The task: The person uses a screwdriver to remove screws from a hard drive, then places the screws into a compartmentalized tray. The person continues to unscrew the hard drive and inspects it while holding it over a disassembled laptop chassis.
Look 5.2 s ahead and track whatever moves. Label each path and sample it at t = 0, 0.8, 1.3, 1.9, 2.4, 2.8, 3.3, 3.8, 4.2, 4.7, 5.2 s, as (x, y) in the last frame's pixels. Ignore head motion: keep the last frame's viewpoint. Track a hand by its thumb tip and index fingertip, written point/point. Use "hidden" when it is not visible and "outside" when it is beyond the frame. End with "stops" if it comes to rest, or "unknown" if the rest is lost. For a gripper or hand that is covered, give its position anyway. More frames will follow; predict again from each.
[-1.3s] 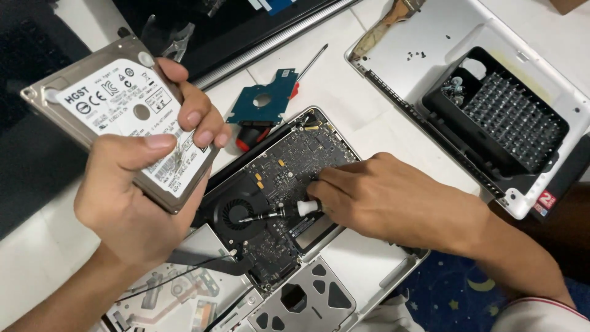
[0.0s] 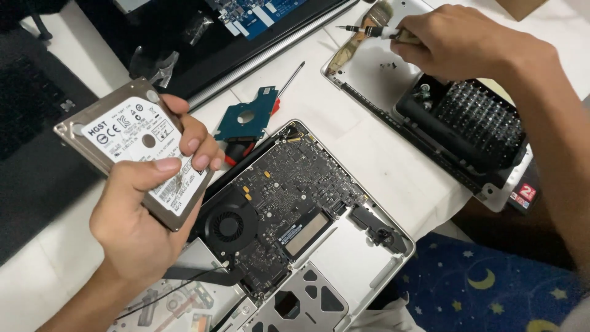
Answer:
HGST laptop hard drive: (140, 149) (171, 158) (244, 200) (283, 220) (281, 217) (280, 211) (295, 182) (287, 186) (285, 193) (252, 190) (250, 188)
precision screwdriver with white collar: (387, 32) (372, 107) hidden hidden hidden hidden (341, 176) stops
left hand: (164, 166)/(180, 115) (112, 129)/(209, 122) (215, 171)/(272, 156) (280, 206)/(309, 169) (274, 200)/(311, 162) (264, 184)/(318, 194) (311, 254)/(265, 121) (303, 263)/(257, 127) (298, 252)/(261, 132) (232, 197)/(265, 138) (225, 177)/(275, 165)
right hand: (399, 48)/(427, 53) (384, 124)/(373, 96) (311, 264)/(299, 168) (293, 271)/(293, 185) (294, 276)/(289, 181) (296, 273)/(275, 171) (323, 252)/(295, 155) (314, 264)/(287, 156) (323, 287)/(284, 167) (274, 222)/(253, 163) (261, 226)/(253, 149)

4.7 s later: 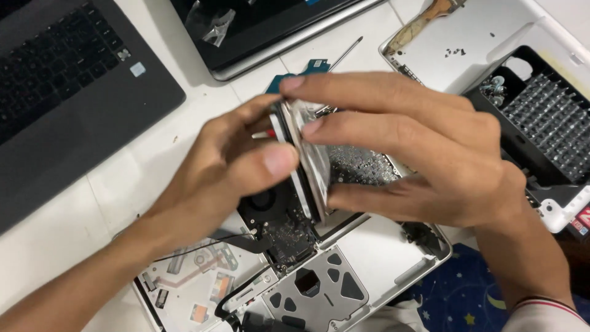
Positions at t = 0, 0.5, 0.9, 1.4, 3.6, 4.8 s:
HGST laptop hard drive: (301, 159) (298, 156) (333, 119) (328, 122) (315, 158) (350, 188)
left hand: (286, 160)/(315, 108) (279, 139)/(322, 139) (330, 203)/(304, 70) (337, 202)/(305, 64) (323, 190)/(322, 100) (349, 223)/(345, 132)
right hand: (322, 195)/(309, 128) (305, 197)/(310, 115) (322, 190)/(324, 86) (343, 184)/(346, 60) (387, 201)/(356, 58) (381, 236)/(413, 135)

